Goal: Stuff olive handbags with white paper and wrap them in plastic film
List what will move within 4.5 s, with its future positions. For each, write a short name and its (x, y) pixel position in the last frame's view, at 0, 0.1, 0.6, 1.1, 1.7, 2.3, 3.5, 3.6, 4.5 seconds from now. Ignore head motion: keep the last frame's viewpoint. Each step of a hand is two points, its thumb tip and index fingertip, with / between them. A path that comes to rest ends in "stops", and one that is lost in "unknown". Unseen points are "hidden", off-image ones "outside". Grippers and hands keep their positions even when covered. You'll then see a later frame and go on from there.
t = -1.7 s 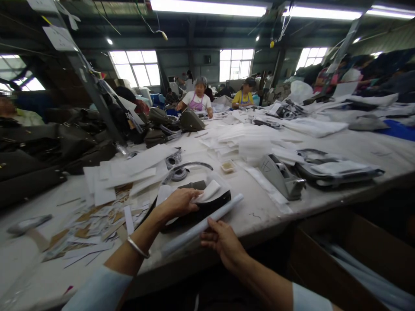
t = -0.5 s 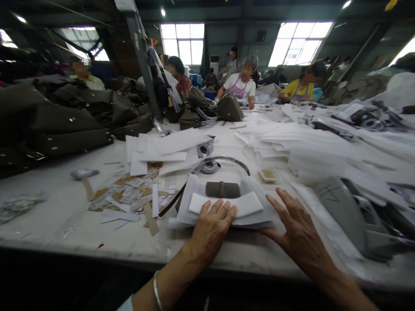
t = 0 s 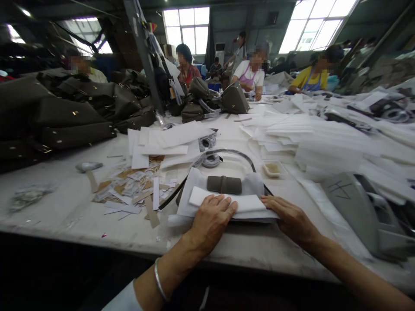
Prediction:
left hand: (231, 215)/(237, 205) (230, 215)/(237, 205) (231, 214)/(238, 206) (227, 214)/(235, 205) (229, 220)/(232, 203) (223, 207)/(232, 193) unknown
right hand: (279, 218)/(260, 208) (282, 219)/(261, 207) (280, 235)/(264, 201) (268, 216)/(263, 212) (243, 218)/(229, 203) (238, 205)/(229, 194) (264, 176)/(266, 172) (278, 171)/(277, 167) (314, 192)/(311, 196)

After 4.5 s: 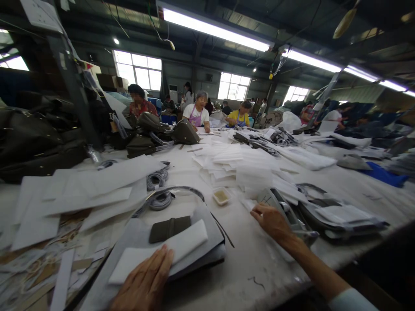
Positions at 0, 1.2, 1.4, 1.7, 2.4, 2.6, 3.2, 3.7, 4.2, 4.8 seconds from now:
olive handbag with white foam padding: (169, 245) (158, 243) (161, 241) (163, 237) (157, 219) (155, 220) (162, 246) (164, 245) (167, 245) (169, 245)
rolled white paper tube: hidden (158, 274) (166, 267) (173, 258) (159, 228) (157, 228) hidden hidden hidden hidden
clear plastic film strip: (267, 226) hidden hidden hidden (192, 264) (193, 265) (216, 291) (216, 291) (216, 291) (194, 211)
left hand: (155, 279)/(173, 254) (138, 281)/(158, 248) (150, 275)/(169, 247) (156, 266)/(173, 241) (137, 246)/(143, 219) (136, 246)/(142, 220) (151, 278)/(172, 256) (163, 276)/(177, 253) (191, 236)/(187, 246) (192, 226)/(194, 217)

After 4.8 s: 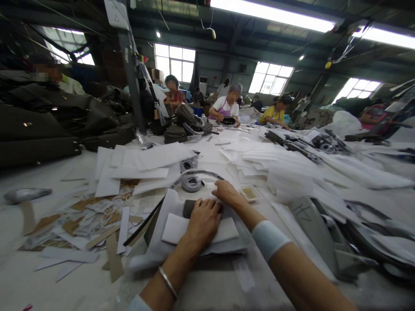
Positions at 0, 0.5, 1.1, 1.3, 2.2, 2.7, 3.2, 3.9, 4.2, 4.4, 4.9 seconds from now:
clear plastic film strip: (224, 200) (222, 189) (227, 226) (228, 226) (231, 237) (231, 238) (236, 249) (241, 265) (241, 255) (238, 249) (230, 253)
left hand: (220, 214)/(221, 205) (220, 212)/(219, 209) (216, 213)/(217, 204) (215, 212)/(221, 203) (227, 226)/(234, 226) (230, 247)/(236, 244) (220, 247)/(232, 236) (224, 254)/(237, 247) (224, 256)/(238, 247) stops
right hand: (215, 193)/(215, 191) (219, 182)/(216, 183) (237, 233)/(226, 229) (237, 234)/(228, 231) (233, 252)/(234, 235) (234, 243)/(233, 243) outside/(253, 276) (260, 309)/(250, 298) (257, 300)/(252, 303) (246, 285)/(248, 293) unknown

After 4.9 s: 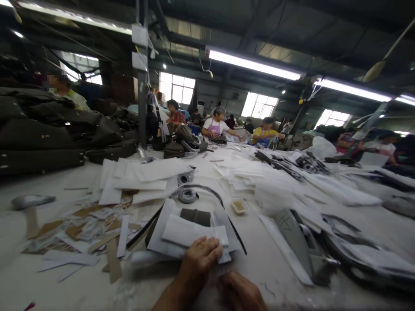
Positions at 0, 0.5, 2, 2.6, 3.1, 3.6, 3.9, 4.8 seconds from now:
clear plastic film strip: (219, 251) (223, 258) (221, 257) (218, 237) (218, 235) (221, 233) stops

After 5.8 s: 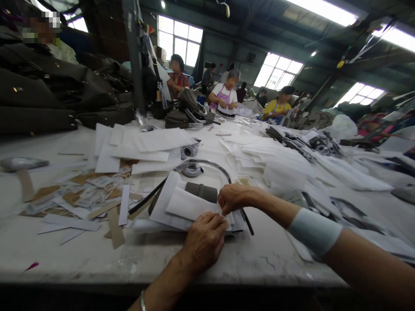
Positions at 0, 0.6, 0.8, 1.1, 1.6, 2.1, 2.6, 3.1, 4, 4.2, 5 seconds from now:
olive handbag with white foam padding: (198, 204) (200, 204) (199, 204) (199, 204) (195, 203) (199, 204) (218, 209) (217, 207) (217, 210) stops
left hand: (222, 235)/(231, 226) (221, 234)/(231, 225) (221, 234)/(231, 226) (223, 234)/(230, 227) (221, 235)/(227, 228) (183, 213)/(186, 201) (189, 228)/(196, 213) (180, 211)/(190, 209) (174, 216)/(184, 216) (180, 235)/(192, 219) (182, 227)/(190, 219)
right hand: (228, 214)/(227, 214) (220, 204)/(218, 195) (224, 190)/(223, 183) (223, 199)/(221, 202) (216, 212)/(206, 213) (204, 219)/(204, 200) (203, 230)/(204, 198) (205, 212)/(202, 199) (193, 233)/(192, 212) (194, 231)/(192, 212) (197, 229)/(195, 214)

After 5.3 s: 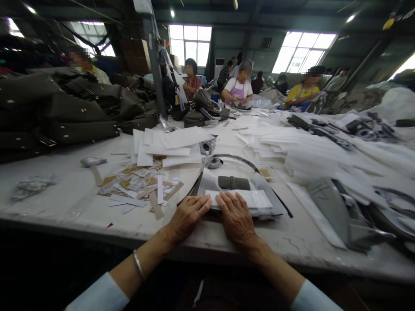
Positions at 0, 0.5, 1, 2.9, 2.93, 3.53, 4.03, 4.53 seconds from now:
clear plastic film strip: (315, 213) (315, 213) (315, 213) (308, 203) (307, 203) (312, 204) (237, 261) (221, 198)
left hand: (205, 210)/(213, 203) (211, 204)/(217, 197) (215, 213)/(222, 203) (198, 211)/(211, 202) (198, 211)/(211, 202) (202, 212)/(214, 203) stops
right hand: (220, 209)/(216, 198) (216, 212)/(219, 192) (223, 208)/(220, 206) (314, 213)/(311, 214) (315, 212)/(312, 214) (303, 221)/(304, 226) (228, 253)/(227, 253) (214, 165)/(213, 167)

